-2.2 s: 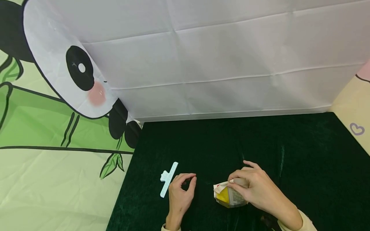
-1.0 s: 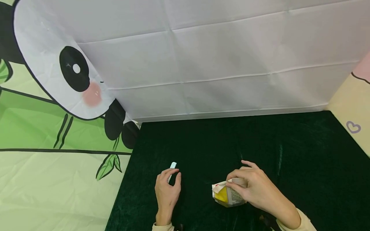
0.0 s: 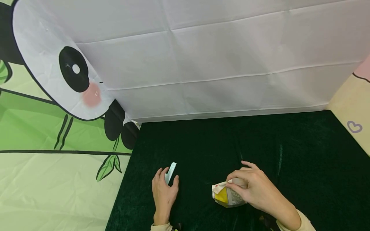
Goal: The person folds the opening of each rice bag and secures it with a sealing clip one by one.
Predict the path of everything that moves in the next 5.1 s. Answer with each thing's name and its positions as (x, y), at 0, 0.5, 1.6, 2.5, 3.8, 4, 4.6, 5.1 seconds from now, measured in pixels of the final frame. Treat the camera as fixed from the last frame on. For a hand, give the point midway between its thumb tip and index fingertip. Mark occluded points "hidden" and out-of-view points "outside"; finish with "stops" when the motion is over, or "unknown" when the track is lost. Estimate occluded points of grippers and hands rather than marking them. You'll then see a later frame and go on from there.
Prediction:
light blue sealing clip: (168, 178) (167, 178) (171, 176) (171, 176) (172, 173) (172, 173) (176, 171) (178, 171)
left hand: (168, 171) (161, 175) (163, 172) (165, 173) (163, 171) (164, 171) (166, 169) (167, 169)
right hand: (221, 184) (220, 184) (224, 180) stops

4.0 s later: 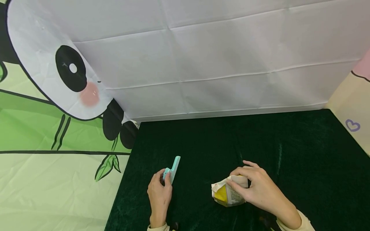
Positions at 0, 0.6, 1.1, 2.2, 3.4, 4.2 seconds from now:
light blue sealing clip: (171, 173) (175, 171) (177, 171) (182, 173) (196, 178) (201, 183)
left hand: (163, 170) (165, 169) (166, 169) (171, 169) (186, 174) (191, 179)

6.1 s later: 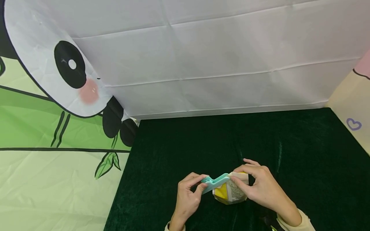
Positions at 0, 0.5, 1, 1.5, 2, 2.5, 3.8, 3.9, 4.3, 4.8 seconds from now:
right hand: (225, 176) (225, 175) (228, 177) (231, 182) (236, 189) stops

